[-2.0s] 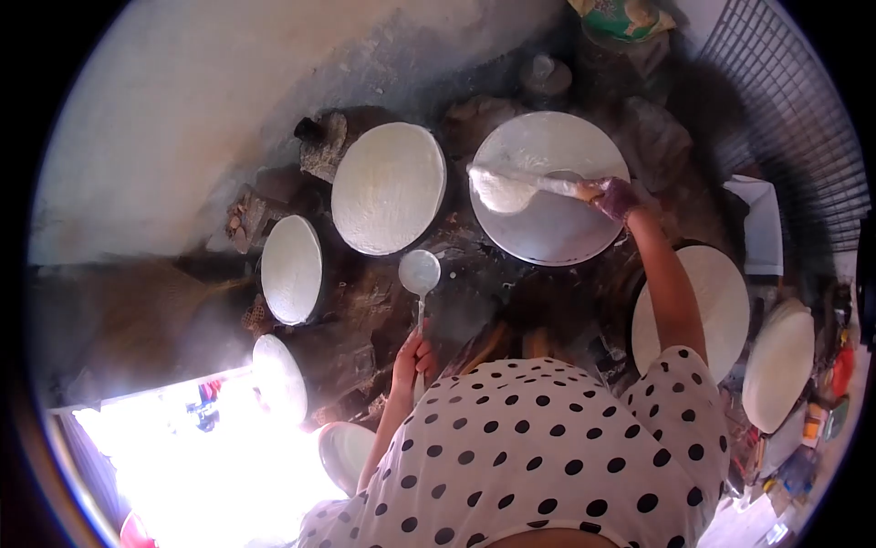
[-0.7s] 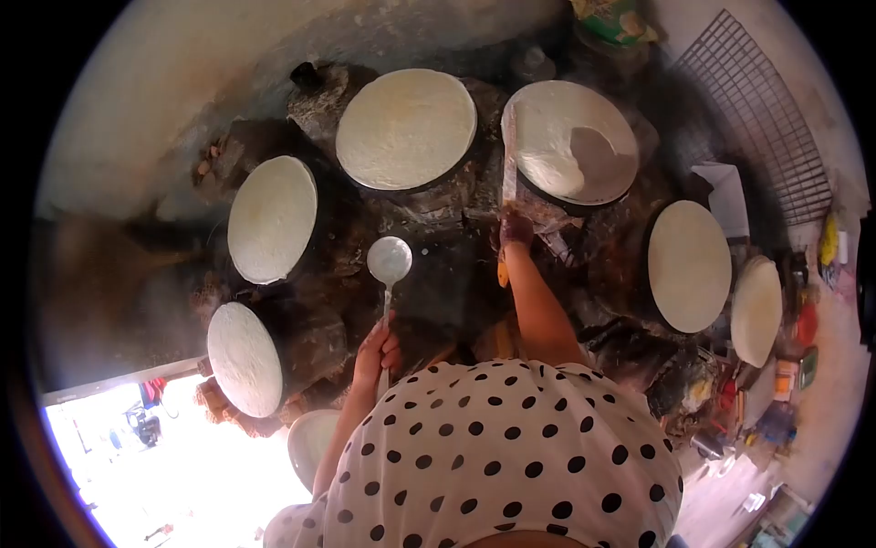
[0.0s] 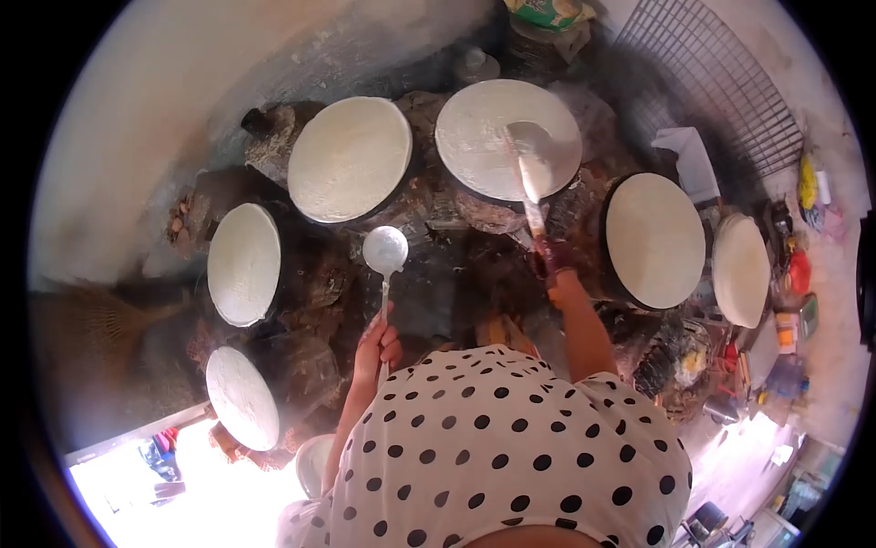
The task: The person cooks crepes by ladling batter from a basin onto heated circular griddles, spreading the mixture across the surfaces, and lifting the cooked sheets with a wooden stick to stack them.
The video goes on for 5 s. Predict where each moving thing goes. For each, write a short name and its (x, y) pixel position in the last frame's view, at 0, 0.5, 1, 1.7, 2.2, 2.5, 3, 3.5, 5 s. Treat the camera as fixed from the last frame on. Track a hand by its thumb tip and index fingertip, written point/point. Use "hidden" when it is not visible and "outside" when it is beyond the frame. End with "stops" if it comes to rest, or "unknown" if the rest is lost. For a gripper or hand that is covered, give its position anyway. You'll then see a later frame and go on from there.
metal ladle: (385, 251) (438, 215) (435, 215) (443, 221) (482, 137) (491, 127) (449, 120) (448, 88) (285, 248)
long wooden spreading stick: (531, 205) (563, 193) (565, 183) (540, 171) (567, 194) (531, 194) (498, 231) (547, 164) (375, 51)
round pale crepe: (349, 159) (349, 159) (349, 159) (349, 159) (349, 159) (349, 159) (349, 159) (349, 159) (379, 134)
left hand: (382, 321)/(392, 306) (428, 288)/(439, 274) (427, 286)/(437, 273) (429, 287)/(438, 275) (477, 187)/(483, 186) (472, 179)/(481, 175) (447, 150)/(446, 156) (442, 129)/(446, 130) (315, 295)/(314, 282)
right hand: (533, 245)/(533, 254) (569, 221)/(568, 229) (556, 198)/(557, 189) (561, 195)/(553, 195) (561, 235)/(564, 226) (538, 214)/(532, 209) (542, 252)/(542, 235) (554, 187)/(553, 171) (404, 75)/(415, 73)

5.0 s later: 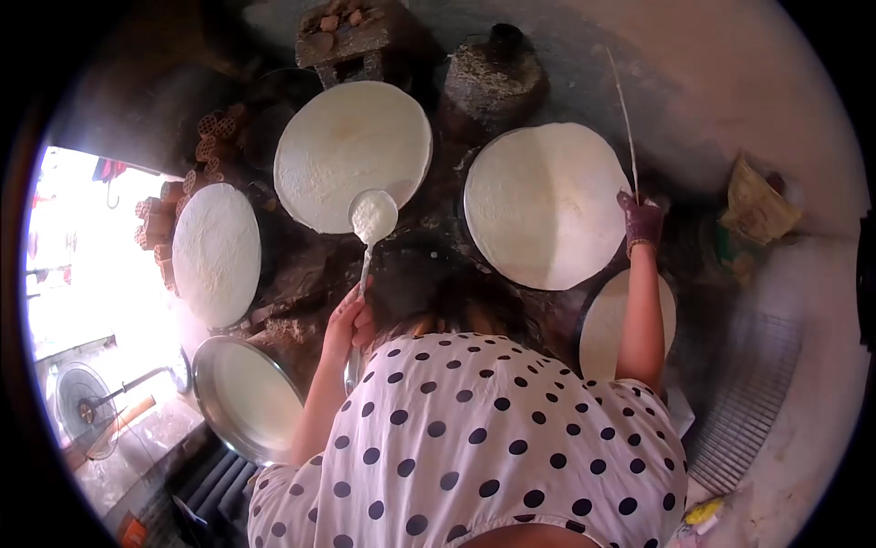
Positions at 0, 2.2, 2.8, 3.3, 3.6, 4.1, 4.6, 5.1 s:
metal ladle: (372, 216) (280, 433) (205, 363) (214, 367) (219, 349) (184, 439) (158, 449) (165, 437)
long wooden spreading stick: (630, 144) (493, 405) (239, 374) (255, 391) (244, 368) (231, 443) (184, 449) (205, 434)
round pale crepe: (547, 205) (613, 509) stops
left hand: (360, 299)/(368, 278) (293, 463)/(296, 453) (222, 380)/(223, 380) (224, 390)/(227, 384) (234, 374)/(237, 370) (218, 478)/(215, 464) (188, 479)/(187, 468) (192, 462)/(190, 454)
right hand: (620, 195)/(627, 202) (487, 443)/(489, 436) (240, 374)/(242, 376) (259, 400)/(258, 388) (250, 375)/(250, 370) (257, 445)/(236, 441) (197, 454)/(201, 446) (228, 436)/(212, 431)

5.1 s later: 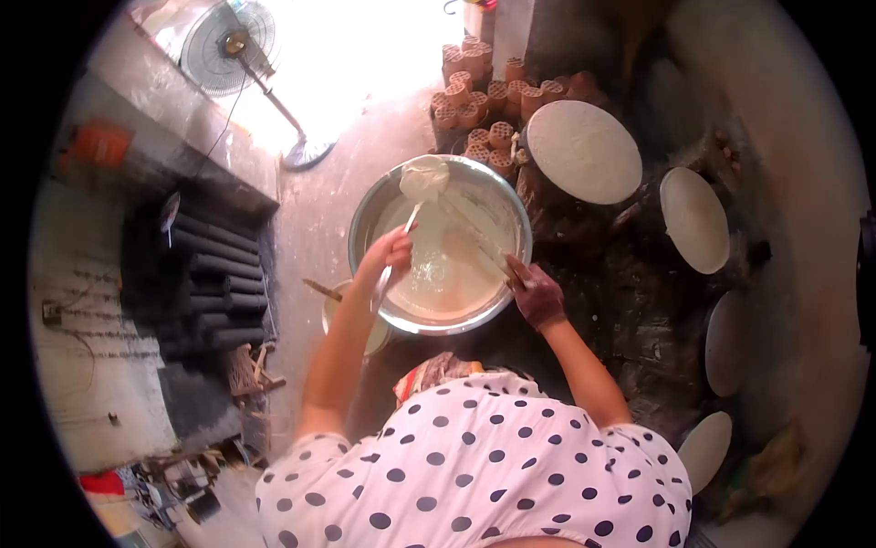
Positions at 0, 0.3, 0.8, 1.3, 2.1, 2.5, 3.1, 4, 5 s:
metal ladle: (424, 179) (532, 201) (754, 306) (758, 369) (783, 286) (744, 279) (740, 288) (728, 296) (717, 297)
long wooden spreading stick: (486, 247) (561, 285) (691, 390) (732, 404) (727, 366) (731, 366) (737, 357) (747, 362) (733, 346)
left hand: (405, 234)/(416, 227) (498, 252)/(509, 245) (718, 315)/(719, 318) (742, 363)/(740, 363) (759, 286)/(761, 279) (719, 277)/(718, 280) (716, 294)/(716, 297) (705, 311)/(705, 311) (697, 314)/(696, 314)
right hand: (516, 282)/(515, 259) (571, 327)/(579, 306) (665, 427)/(678, 422) (713, 423)/(721, 421) (718, 366)/(711, 371) (726, 366)/(721, 366) (729, 365)/(725, 365) (738, 374)/(738, 372) (734, 366)/(729, 368)

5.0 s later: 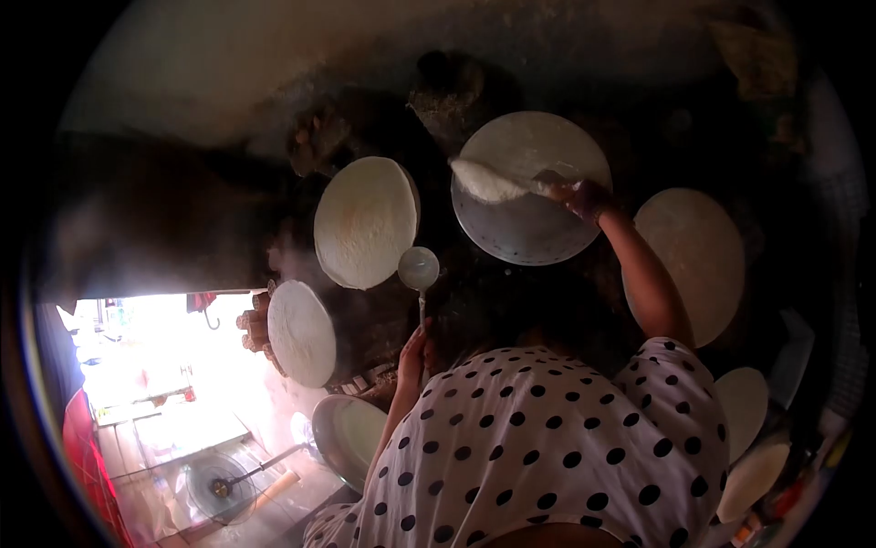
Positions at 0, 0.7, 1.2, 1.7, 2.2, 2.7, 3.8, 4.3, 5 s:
metal ladle: (419, 269) (405, 300) (402, 334) (253, 446) hidden hidden (451, 281) (493, 204) (448, 250)
long wooden spreading stick: (531, 186) (519, 191) (475, 237) (479, 248) (509, 258) (575, 250) (569, 226) (584, 250) (588, 260)
left hand: (420, 334)/(427, 320) (403, 358)/(410, 348) (383, 395)/(380, 372) (292, 464)/(289, 461) (271, 465)/(270, 466) (236, 427)/(236, 421) (423, 341)/(435, 329) (486, 256)/(494, 253) (429, 311)/(445, 298)
right hand: (562, 192)/(568, 191) (561, 198)/(568, 189) (489, 262)/(499, 271) (482, 266)/(491, 271) (517, 274)/(518, 281) (573, 269)/(575, 269) (583, 250)/(585, 251) (580, 285)/(591, 267) (572, 290)/(573, 278)

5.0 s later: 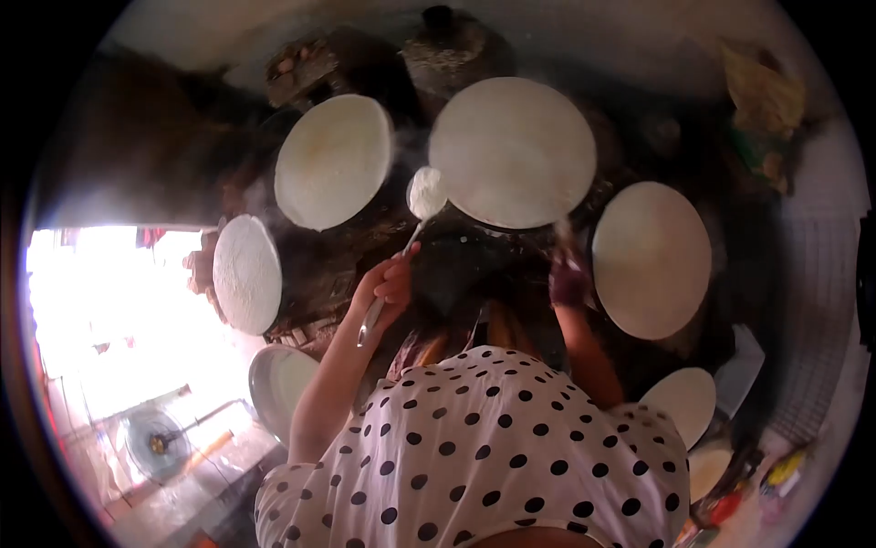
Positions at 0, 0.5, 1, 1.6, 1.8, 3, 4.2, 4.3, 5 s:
metal ladle: (426, 193) (286, 242) (248, 263) (242, 219) (352, 224) (626, 419) (342, 109) (332, 109) (246, 180)
long wooden spreading stick: (564, 233) (421, 130) (352, 85) (428, 146) (643, 315) hidden (384, 153) (385, 157) (354, 145)
round crepe with browned center: (333, 160) (333, 160) (325, 165) (338, 195) (519, 319) (696, 505) (622, 508) stops
left hand: (395, 257)/(415, 245) (293, 301)/(304, 283) (254, 310)/(261, 298) (238, 284)/(247, 269) (313, 292)/(333, 278) (545, 467)/(569, 455) (332, 152)/(334, 157) (318, 150)/(323, 149) (251, 239)/(258, 229)
right hand: (543, 260)/(545, 249) (437, 170)/(452, 158) (369, 117)/(392, 112) (412, 189)/(429, 203) (588, 368)/(584, 365) (666, 487)/(669, 485) (406, 191)/(418, 174) (400, 196)/(411, 180) (365, 168)/(374, 162)

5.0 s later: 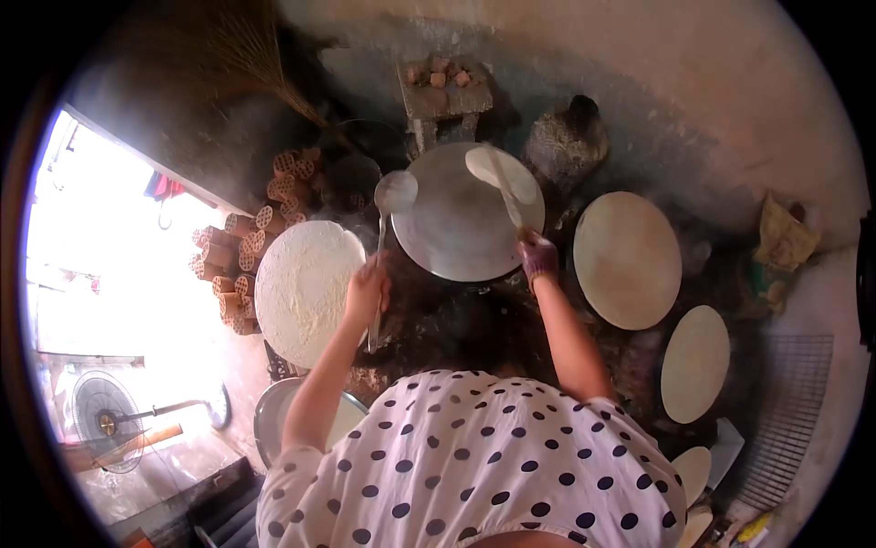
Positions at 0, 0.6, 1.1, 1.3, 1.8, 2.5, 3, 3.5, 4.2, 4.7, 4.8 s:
metal ladle: (396, 193) (284, 279) (239, 443) (257, 490) (295, 523) (296, 509) (309, 524) (297, 510) (290, 467) (276, 461) (270, 457)
long wooden spreading stick: (512, 208) (516, 198) (506, 189) (488, 187) (473, 200) (480, 195) (485, 219) (518, 252) (427, 278) (510, 285) (479, 298)
left hand: (382, 267)/(387, 256) (328, 348)/(334, 346) (293, 471)/(297, 472) (313, 493)/(317, 494) (330, 501)/(335, 503) (329, 498)/(333, 500) (343, 507)/(349, 510) (341, 508)/(346, 511) (321, 500)/(322, 502) (310, 490)/(311, 491) (308, 487)/(308, 489)
right hand: (522, 237)/(524, 233) (522, 221)/(524, 214) (516, 206)/(513, 201) (510, 209)/(512, 203) (502, 216)/(501, 207) (512, 206)/(513, 197) (524, 212)/(513, 205) (560, 249)/(554, 244) (436, 309)/(436, 317) (504, 309)/(504, 317) (486, 317)/(486, 324)

